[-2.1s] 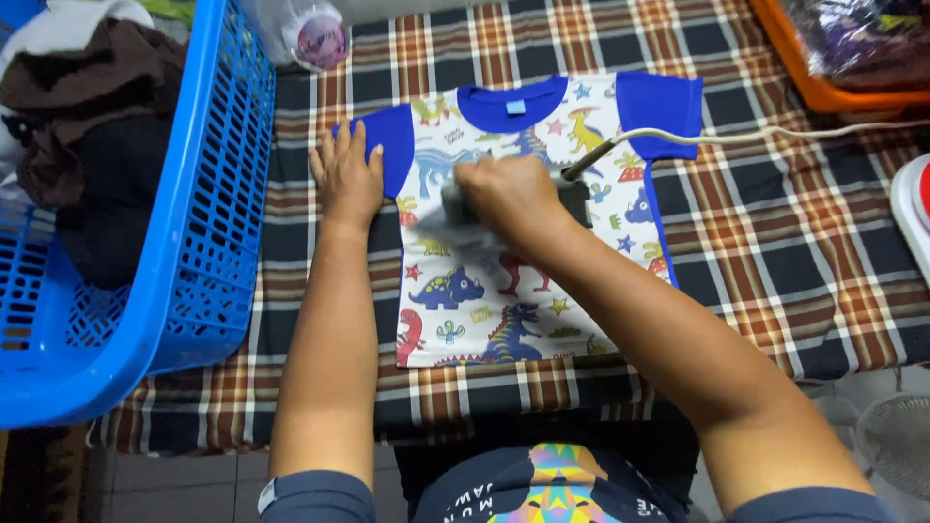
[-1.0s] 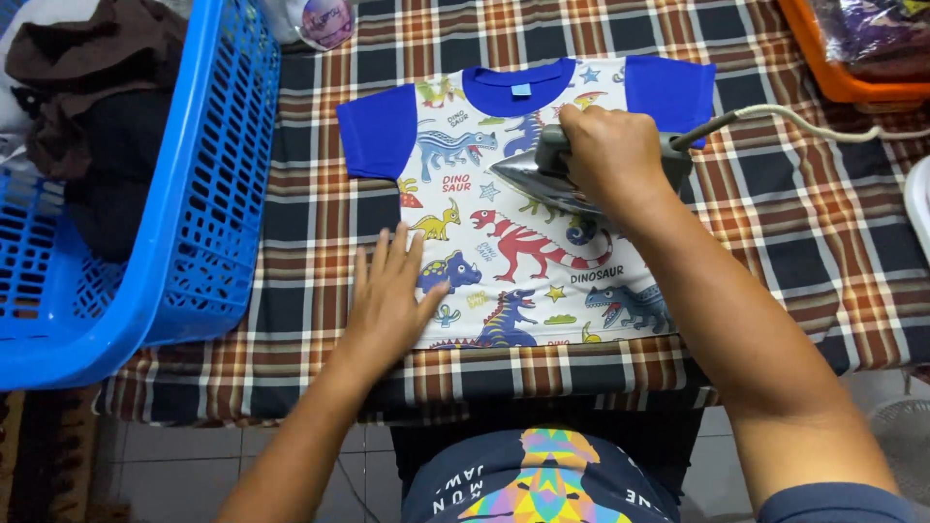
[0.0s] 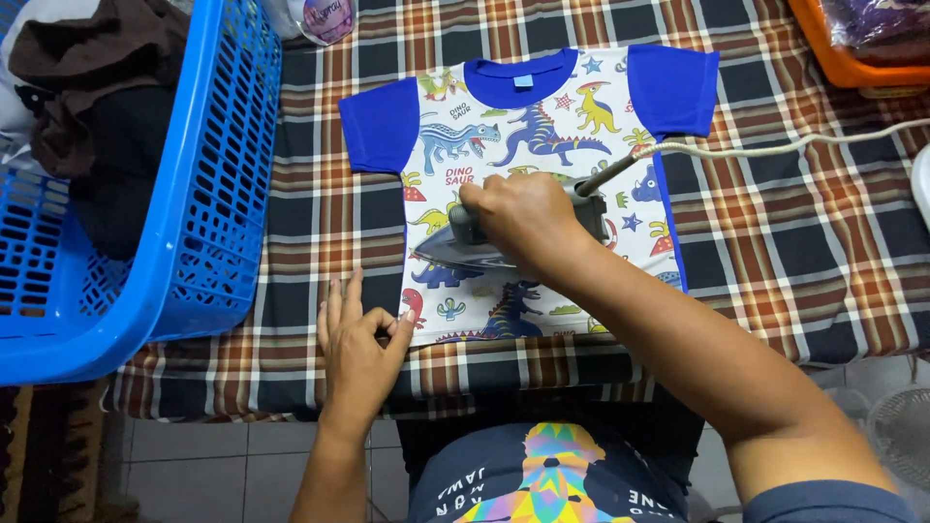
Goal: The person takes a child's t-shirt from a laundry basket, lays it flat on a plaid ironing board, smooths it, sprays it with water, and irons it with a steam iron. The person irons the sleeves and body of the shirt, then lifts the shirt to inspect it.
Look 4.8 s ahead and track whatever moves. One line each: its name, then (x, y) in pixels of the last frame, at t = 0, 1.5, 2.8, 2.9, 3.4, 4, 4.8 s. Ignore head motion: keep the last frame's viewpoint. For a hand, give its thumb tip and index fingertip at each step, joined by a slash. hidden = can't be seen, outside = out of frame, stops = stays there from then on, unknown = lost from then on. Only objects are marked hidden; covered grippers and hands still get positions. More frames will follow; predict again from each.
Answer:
gray steam iron: (511, 235) (608, 263) (599, 266) (589, 241) (561, 151) (511, 156) (505, 249)
left hand: (412, 318)/(395, 344) (453, 167)/(426, 131) (453, 168)/(425, 132) (452, 168)/(425, 132) (414, 158)/(415, 131) (393, 165)/(410, 135) (419, 161)/(408, 131)
right hand: (488, 196)/(478, 202) (598, 242)/(584, 234) (593, 243)/(577, 233) (587, 210)/(571, 200) (554, 133)/(548, 113) (510, 134)/(496, 130) (497, 213)/(491, 220)

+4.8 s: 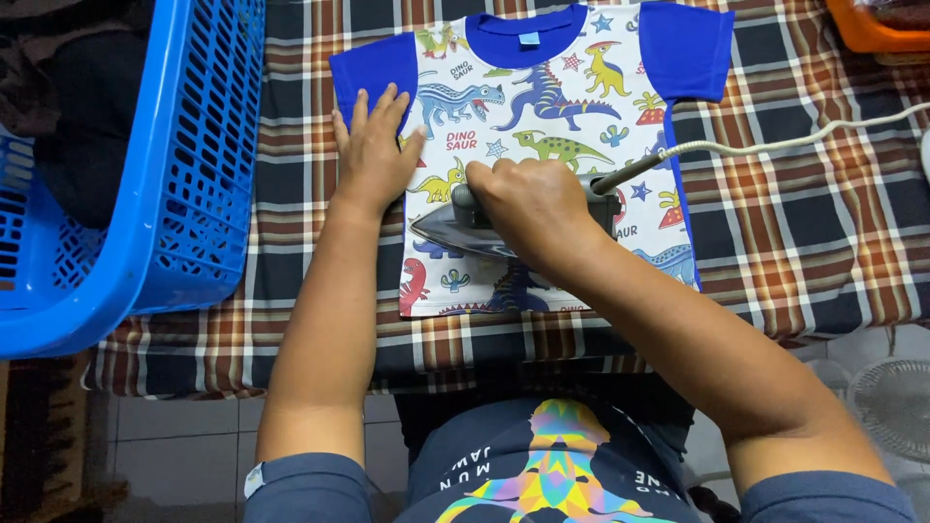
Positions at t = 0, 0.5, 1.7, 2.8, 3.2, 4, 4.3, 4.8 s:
gray steam iron: (511, 221) (506, 254) (491, 148) (461, 251) (499, 264) (535, 259) (510, 209) (462, 233)
left hand: (418, 128)/(406, 95) (414, 125)/(406, 95) (415, 128)/(402, 93) (418, 128)/(401, 93) (419, 127)/(403, 93) (423, 123)/(405, 87) (404, 122)/(400, 95) (391, 121)/(398, 93)
right hand: (503, 183)/(497, 190) (494, 226)/(492, 223) (457, 127)/(454, 123) (417, 253)/(425, 247) (473, 239)/(472, 244) (501, 251)/(509, 213) (506, 187)/(475, 137) (438, 214)/(420, 155)

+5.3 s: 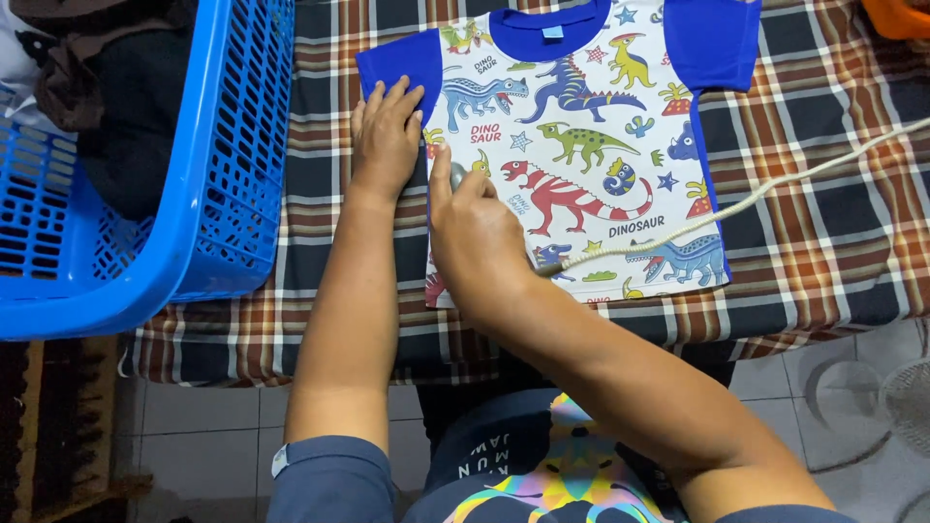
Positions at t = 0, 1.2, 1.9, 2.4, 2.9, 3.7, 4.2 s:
gray steam iron: (480, 230) (502, 214) (502, 261) (533, 255) (556, 262) (583, 239) (640, 238)
left hand: (417, 113)/(420, 86) (418, 115)/(412, 87) (416, 114)/(409, 86) (444, 112)/(430, 76) (476, 132)/(441, 93) (503, 139)/(471, 101) (507, 151)/(471, 112)
right hand: (456, 210)/(443, 149) (458, 205)/(475, 188) (476, 233)/(472, 240) (509, 233)/(507, 236) (549, 244)/(554, 244) (574, 233)/(569, 214) (636, 237)/(634, 221)

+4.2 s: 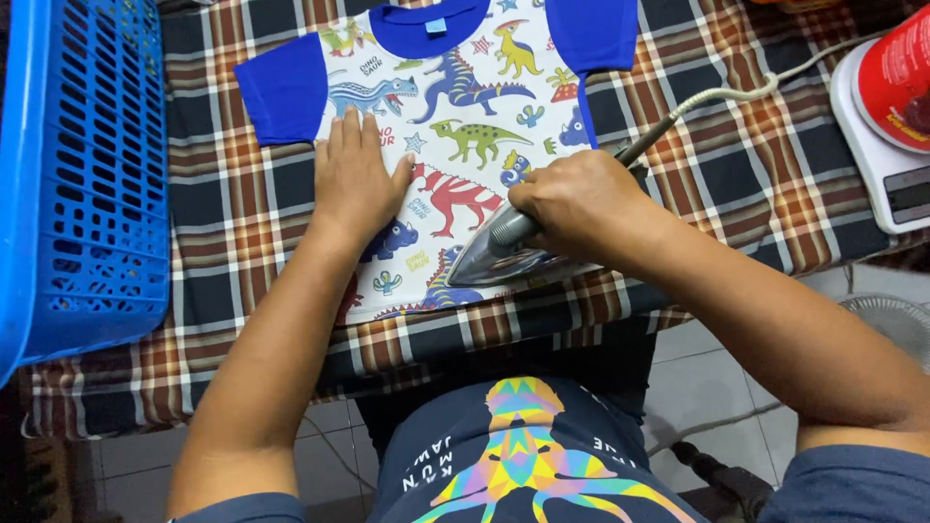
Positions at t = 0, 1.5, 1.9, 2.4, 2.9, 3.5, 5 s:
gray steam iron: (541, 232) (691, 198) (787, 130) (794, 115) stops
child's dinosaur t-shirt with blue sleeves: (462, 157) (462, 157) (462, 157) (462, 157) (462, 157) (460, 161) outside
left hand: (411, 156)/(370, 119) (417, 120)/(367, 82) (416, 122)/(367, 83) (419, 122)/(366, 82) (382, 102)/(339, 75) (311, 86)/(273, 64) outside
right hand: (538, 230)/(532, 216) (684, 168)/(693, 149) (800, 73)/(842, 70) (643, 98)/(663, 45) (570, 78)/(596, 37) (582, 51)/(598, 34) outside

